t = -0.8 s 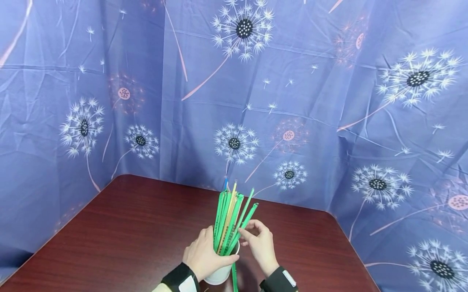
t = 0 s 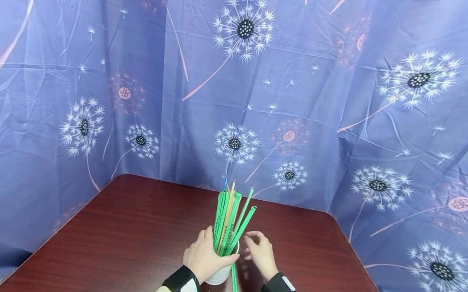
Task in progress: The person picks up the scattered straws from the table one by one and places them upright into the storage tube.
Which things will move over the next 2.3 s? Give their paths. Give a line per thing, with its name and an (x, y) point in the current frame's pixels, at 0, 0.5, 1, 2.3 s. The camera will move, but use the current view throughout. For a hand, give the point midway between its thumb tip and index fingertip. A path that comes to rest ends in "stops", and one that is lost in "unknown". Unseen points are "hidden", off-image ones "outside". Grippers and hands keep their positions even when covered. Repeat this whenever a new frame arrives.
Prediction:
green wrapped straw: (235, 279) (237, 276) (246, 258) (248, 226)
right hand: (247, 235) (239, 258) (249, 252) (256, 220)

